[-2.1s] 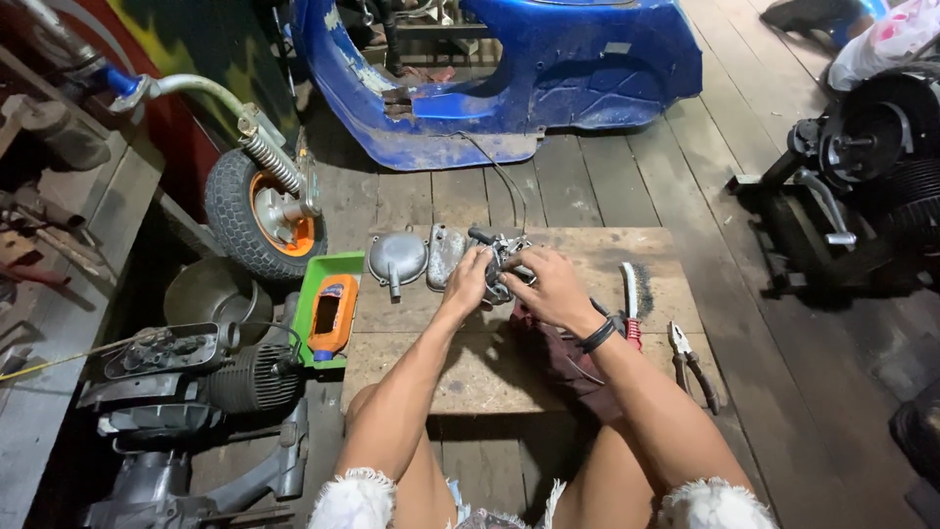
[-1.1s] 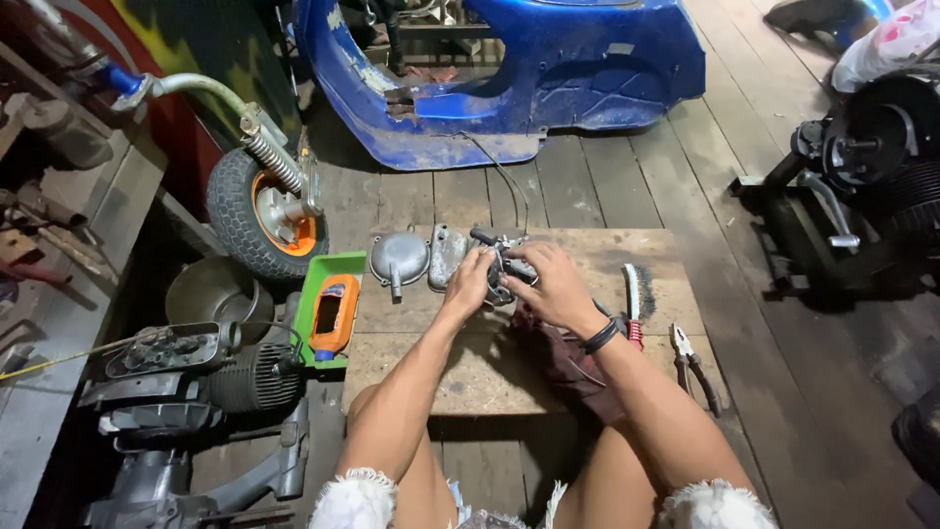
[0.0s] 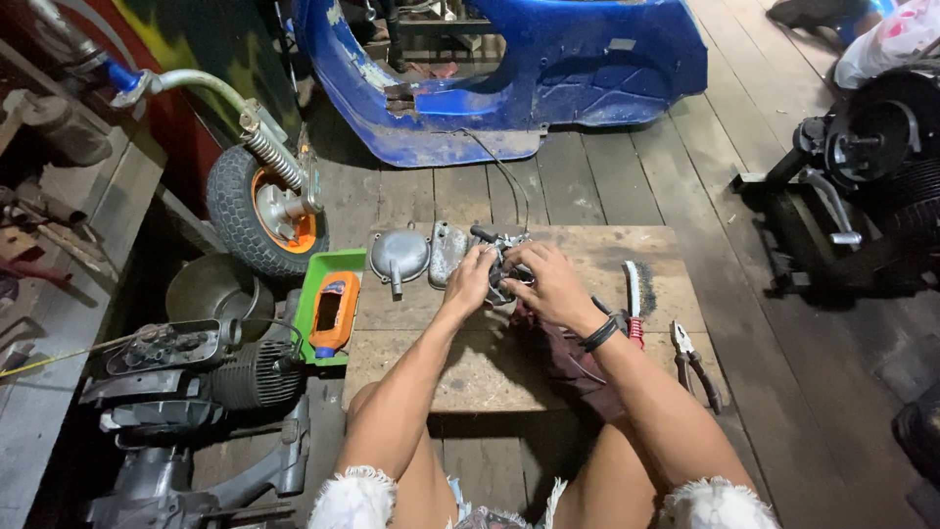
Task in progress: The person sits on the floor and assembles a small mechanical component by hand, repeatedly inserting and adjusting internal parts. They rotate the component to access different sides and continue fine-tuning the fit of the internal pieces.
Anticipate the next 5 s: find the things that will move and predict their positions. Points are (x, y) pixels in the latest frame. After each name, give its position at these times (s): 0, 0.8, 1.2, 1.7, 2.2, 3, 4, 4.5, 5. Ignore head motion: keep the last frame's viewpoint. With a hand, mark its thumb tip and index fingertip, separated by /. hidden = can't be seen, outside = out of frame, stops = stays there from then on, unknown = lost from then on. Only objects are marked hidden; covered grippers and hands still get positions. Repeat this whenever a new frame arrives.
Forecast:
left hand: (495, 252)/(496, 252) (495, 252)/(496, 252) (494, 252)/(496, 254) (488, 247)/(488, 246) (493, 248)/(474, 239) (498, 257)/(483, 252) stops
right hand: (506, 285)/(508, 270) (508, 283)/(510, 274) (507, 285)/(510, 276) (505, 281)/(512, 274) (509, 277)/(517, 273) (514, 285)/(522, 282) (508, 279)/(504, 271) (517, 262)/(535, 279) (507, 279)/(501, 261)

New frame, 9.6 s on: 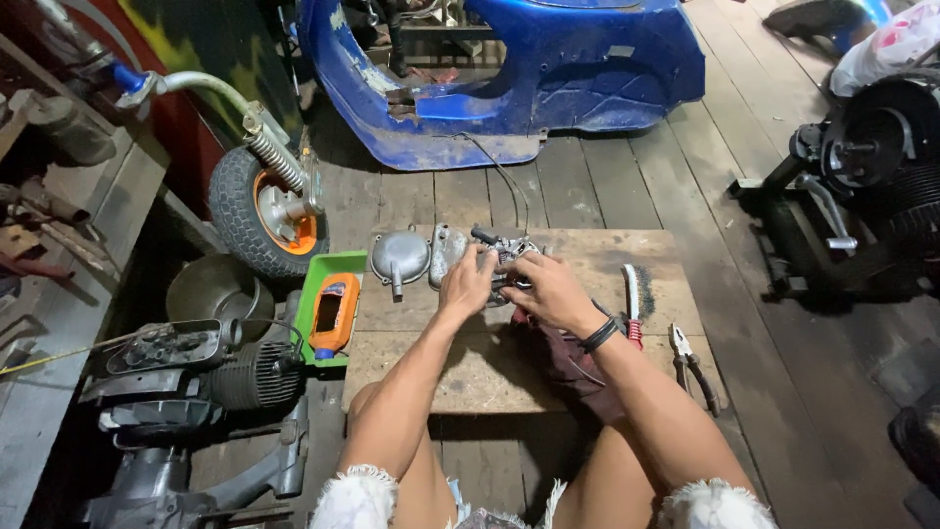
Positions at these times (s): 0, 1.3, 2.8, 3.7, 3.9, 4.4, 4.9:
left hand: (493, 254)/(487, 255) (489, 248)/(485, 251) (485, 239)/(491, 234) stops
right hand: (505, 293)/(508, 279) (502, 287)/(513, 277) (510, 266)/(505, 256) (520, 258)/(514, 260) (515, 261)/(512, 257) (520, 261)/(511, 258) (517, 270)/(513, 264)

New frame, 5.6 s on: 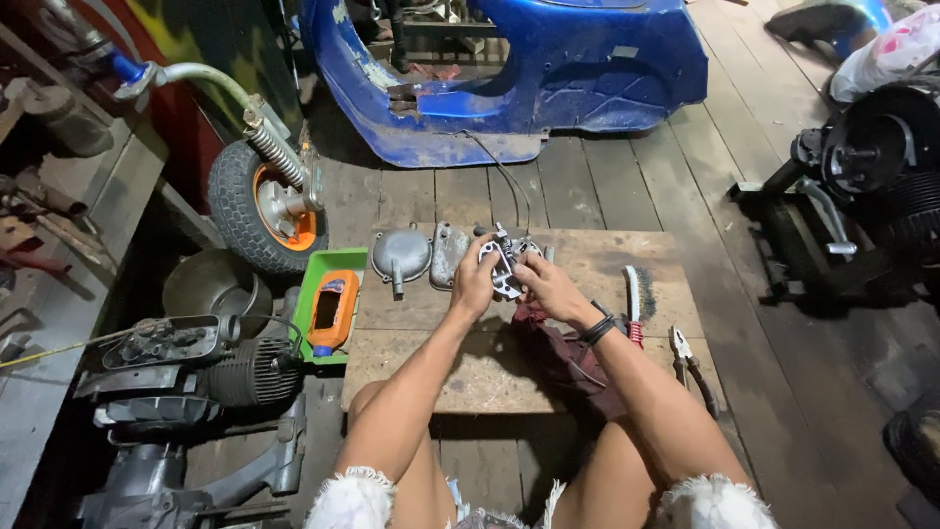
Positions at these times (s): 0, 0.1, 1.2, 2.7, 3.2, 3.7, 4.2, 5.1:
left hand: (498, 252)/(497, 233) (497, 251)/(494, 238) (507, 258)/(504, 231) (496, 249)/(495, 228) (500, 258)/(499, 233) (470, 241)/(483, 245) (487, 246)/(495, 239) (507, 254)/(499, 241)
right hand: (515, 271)/(514, 275) (517, 270)/(513, 270) (523, 264)/(515, 279) (517, 258)/(511, 262) (515, 272)/(511, 274) (505, 283)/(503, 254) (511, 276)/(512, 267) (515, 270)/(512, 271)

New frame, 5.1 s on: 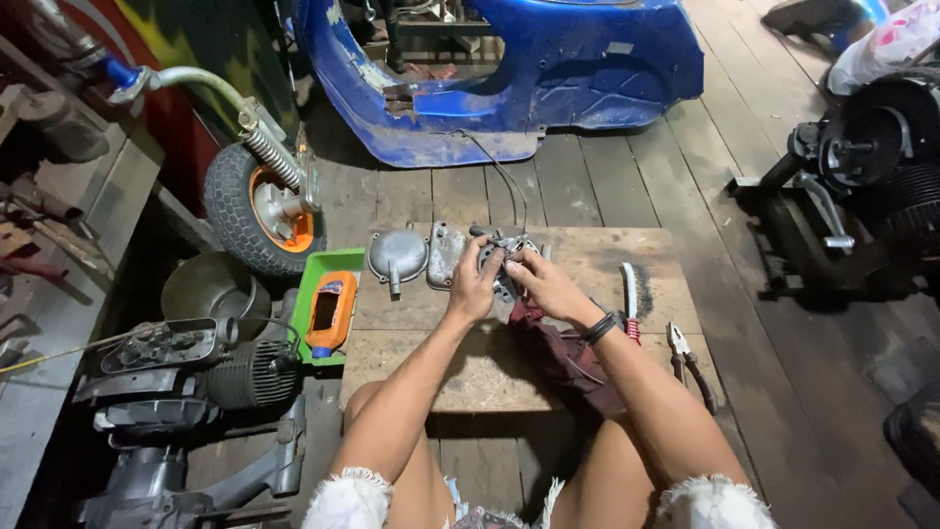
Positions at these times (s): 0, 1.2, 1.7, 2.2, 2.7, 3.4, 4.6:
left hand: (502, 251)/(495, 239) (489, 262)/(494, 238) (489, 266)/(490, 232) (487, 261)/(487, 233) (502, 259)/(494, 233) (483, 247)/(485, 231) (480, 241)/(485, 239)

